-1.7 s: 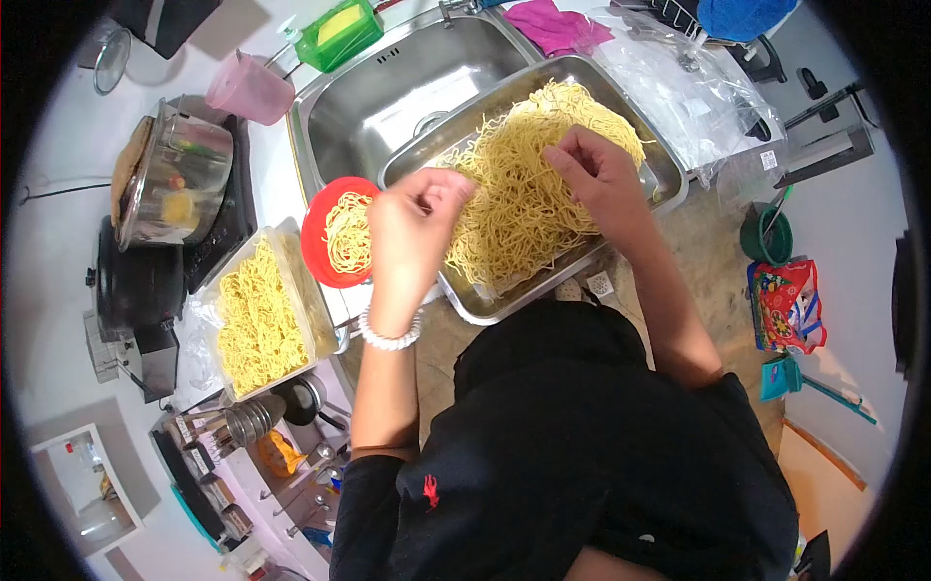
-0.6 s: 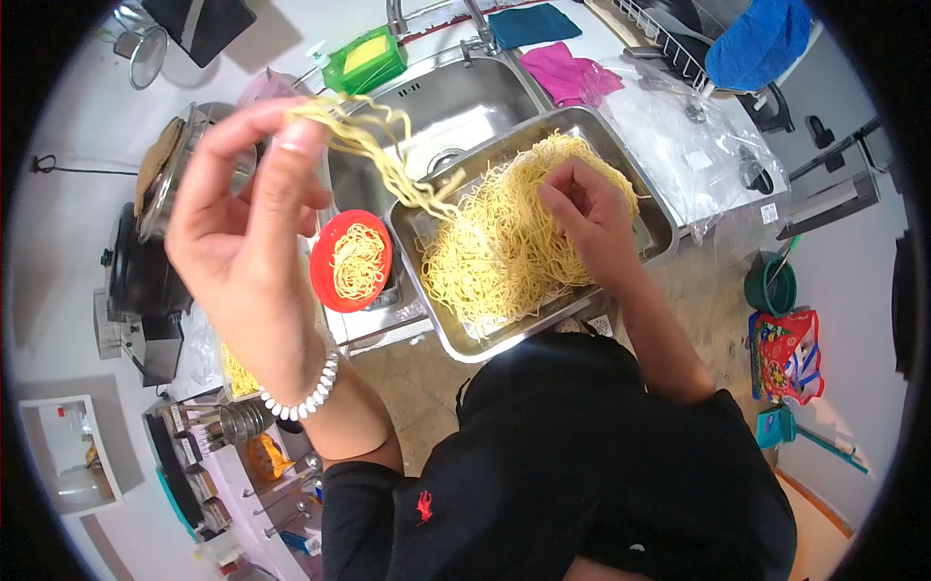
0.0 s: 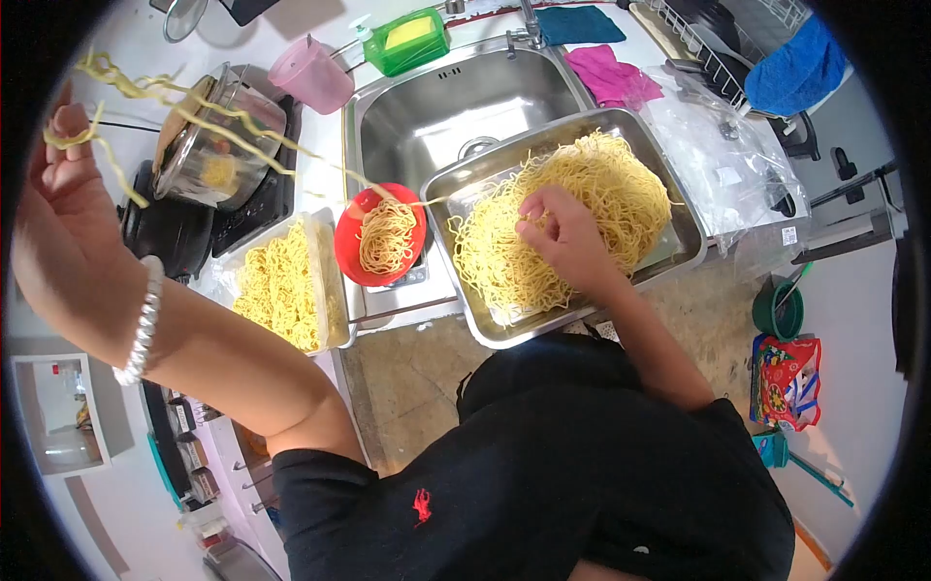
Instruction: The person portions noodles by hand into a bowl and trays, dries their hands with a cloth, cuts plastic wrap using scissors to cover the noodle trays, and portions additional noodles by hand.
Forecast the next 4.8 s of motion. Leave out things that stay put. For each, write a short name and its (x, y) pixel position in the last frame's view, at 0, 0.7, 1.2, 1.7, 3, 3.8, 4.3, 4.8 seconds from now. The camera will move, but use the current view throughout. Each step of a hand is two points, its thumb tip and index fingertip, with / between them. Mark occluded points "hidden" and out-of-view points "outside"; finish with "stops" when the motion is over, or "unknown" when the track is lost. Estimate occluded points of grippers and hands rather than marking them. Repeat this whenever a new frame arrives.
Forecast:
right hand: (525, 227)/(529, 213) (506, 246)/(511, 230) (507, 243)/(508, 225) (502, 244)/(506, 230) (197, 119)/(218, 76) (443, 233)/(444, 208) (477, 257)/(476, 226) (478, 259)/(480, 229)

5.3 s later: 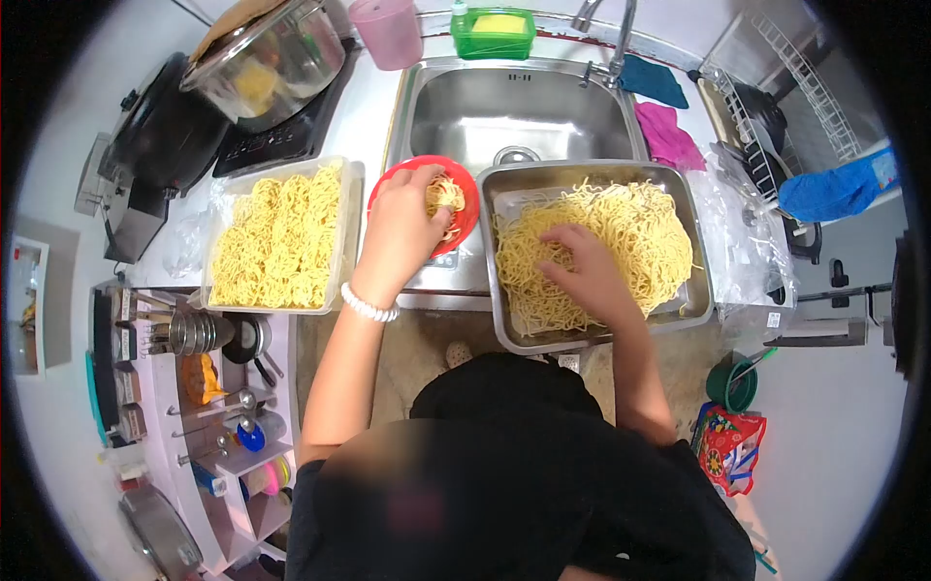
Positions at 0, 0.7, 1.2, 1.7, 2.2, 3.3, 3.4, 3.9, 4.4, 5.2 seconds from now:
left hand: (440, 204)/(438, 169) (638, 238)/(628, 225) (657, 192)/(648, 186) (638, 234)/(623, 234) (696, 125)/(692, 140) (395, 162)/(389, 157) (375, 162)/(369, 156) (319, 157)/(312, 147) (403, 168)/(399, 166) (369, 84)/(375, 94)
right hand: (548, 263)/(550, 241) (655, 239)/(666, 213) (645, 236)/(652, 218) (679, 231)/(681, 224) (707, 224)/(714, 199) (676, 233)/(679, 212) (682, 233)/(682, 214) (687, 237)/(684, 221) (692, 247)/(690, 234) (704, 248)/(702, 234)

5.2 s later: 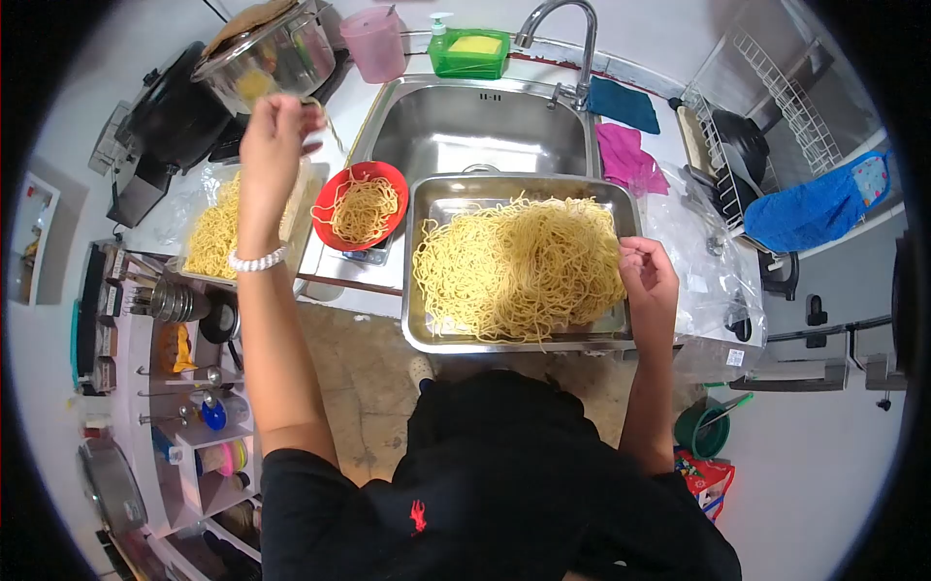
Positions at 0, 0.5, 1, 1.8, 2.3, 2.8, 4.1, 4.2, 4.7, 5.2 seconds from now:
small bundle of yellow noodles: (362, 209) (362, 209) (377, 202) (373, 204) (349, 182) (179, 154) hidden hidden hidden hidden
clear plastic sheet with label: (713, 343) (713, 343) (713, 343) (713, 343) (713, 343) (713, 343) (713, 343) (713, 343) (705, 338) (733, 370)
left hand: (292, 97)/(301, 104) (394, 14)/(416, 20) (377, 220)/(371, 187) (381, 225)/(365, 180) (357, 185)/(354, 173) (194, 151)/(193, 141) (247, 170)/(248, 170) (270, 171)/(269, 172) (700, 335)/(717, 336) (743, 346)/(754, 340)
right hand: (623, 258)/(622, 243) (629, 251)/(630, 235) (627, 258)/(625, 243) (619, 269)/(621, 255) (609, 263)/(608, 249) (502, 213)/(503, 199) (630, 343)/(635, 335) (666, 368)/(674, 365) (713, 391)/(701, 372) (741, 395)/(737, 393)

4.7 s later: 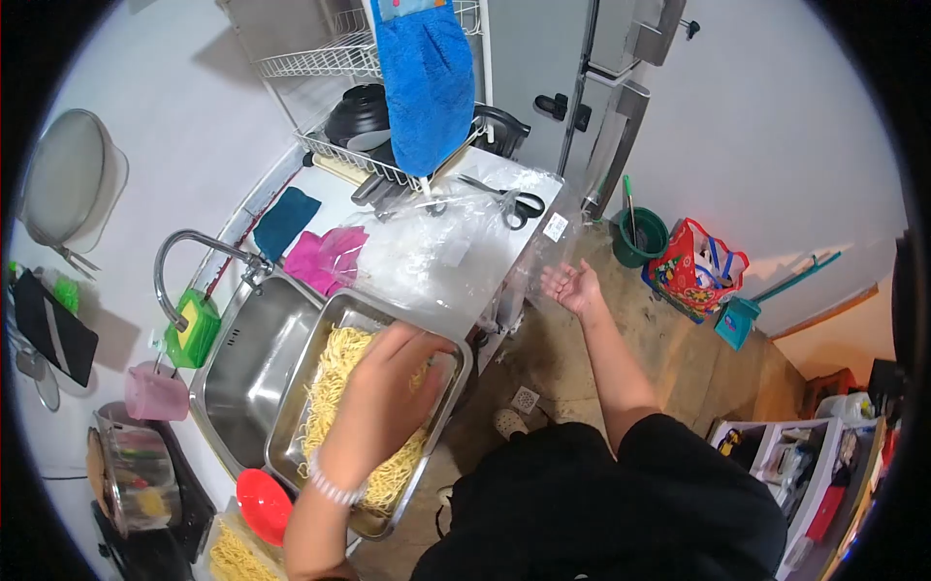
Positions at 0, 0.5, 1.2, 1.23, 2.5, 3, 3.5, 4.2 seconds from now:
clear plastic sheet with label: (527, 244) (566, 235) (657, 198) (659, 192) (534, 99) (527, 217) (535, 175) (554, 187)
blue hand towel: (428, 84) (428, 84) (422, 66) (418, 67) (437, 73) (467, 78) (466, 77) (488, 108)
left hand: (437, 366)/(447, 347) (540, 222)/(542, 204) (432, 99)/(391, 81) (429, 104)/(392, 88) (488, 38)/outside (553, 72)/(511, 26) (523, 53)/(528, 41) (524, 55)/(503, 25)
right hand: (581, 256)/(557, 262) (594, 235)/(590, 239) (745, 228)/(739, 205) (746, 226)/(741, 205) (525, 51)/(458, 47) (550, 56)/(494, 45) (513, 68)/(481, 53) (525, 73)/(478, 65)

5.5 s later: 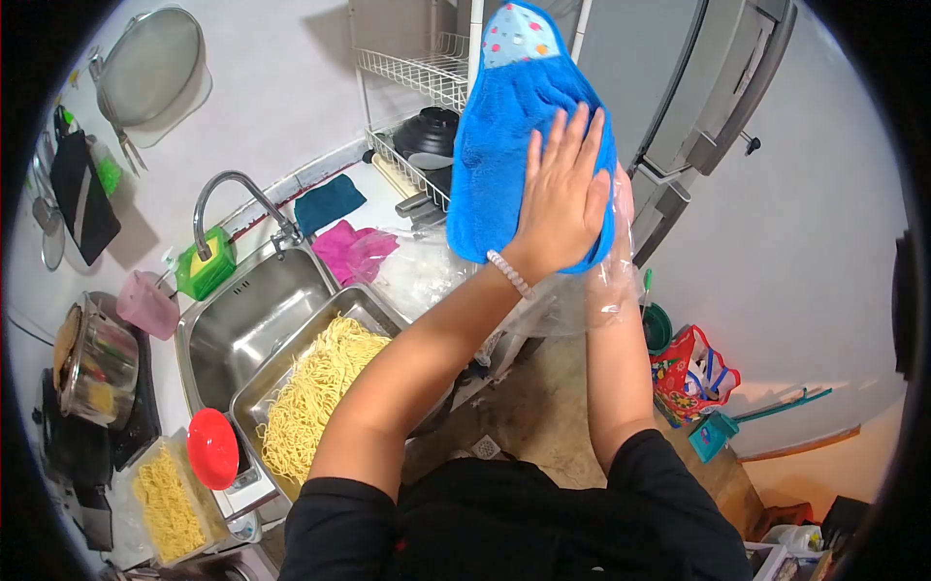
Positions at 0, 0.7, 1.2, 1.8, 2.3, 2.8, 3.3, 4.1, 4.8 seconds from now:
clear plastic sheet with label: (582, 283) (576, 266) (633, 227) (645, 293) (458, 277) (388, 305) (391, 306) (345, 316) (345, 332)
blue hand towel: (524, 145) (552, 133) (528, 131) (430, 140) stops
left hand: (604, 174)/(598, 116) (598, 86)/(615, 83) (554, 88)/(549, 100) (648, 248)/(612, 177) (346, 241)/(344, 243) (281, 305)/(283, 306) (265, 268)/(276, 282) (302, 375)/(307, 367) (303, 393)/(307, 395)
right hand: (606, 151)/(584, 128) (593, 135)/(569, 111) (704, 113)/(689, 103) (758, 193)/(721, 171) (601, 212)/(582, 220) (521, 218)/(512, 210) (534, 195)/(525, 180) (463, 303)/(449, 310) (451, 318)/(445, 322)

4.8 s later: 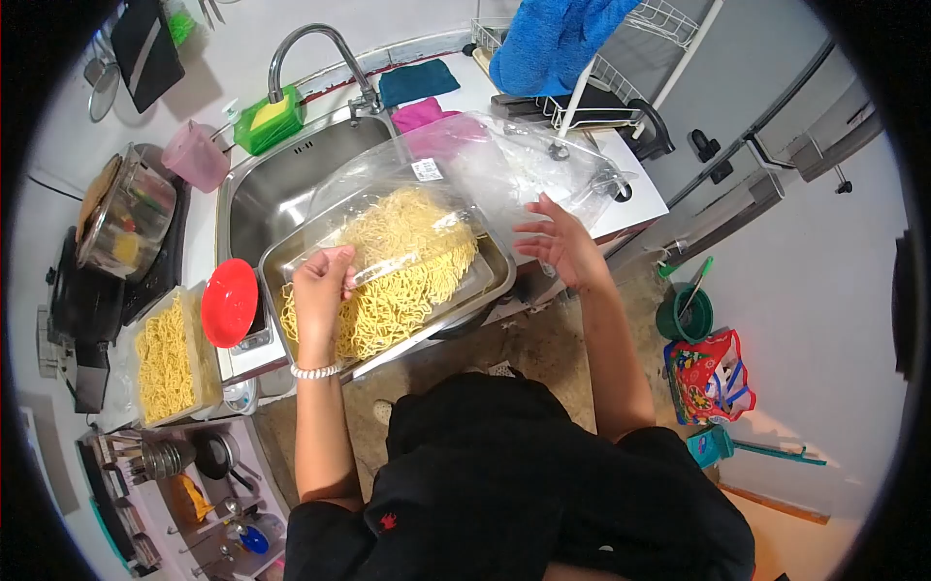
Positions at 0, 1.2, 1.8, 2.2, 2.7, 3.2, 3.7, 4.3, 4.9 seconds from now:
clear plastic sheet with label: (415, 196) (332, 271) (178, 361) (155, 349) (185, 343) (291, 243) (336, 288) stops
black-handled scissors: (612, 180) (612, 180) (612, 180) (612, 180) (618, 185) (619, 190) (631, 197) (562, 385) (435, 427)
left hand: (349, 249)/(353, 254) (212, 332)/(193, 299) (123, 386)/(110, 366) (100, 378)/(86, 359) (85, 320)/(61, 309) (239, 350)/(191, 350) (395, 395)/(389, 368) (390, 371)/(412, 362) (376, 380)/(401, 370)
right hand: (537, 209)/(528, 213) (439, 225)/(462, 229) (183, 355)/(182, 343) (379, 271)/(382, 268) (637, 194)/(636, 188) (611, 199)/(623, 189) (629, 194)/(637, 187) (565, 403)/(528, 406) (440, 459)/(406, 467)

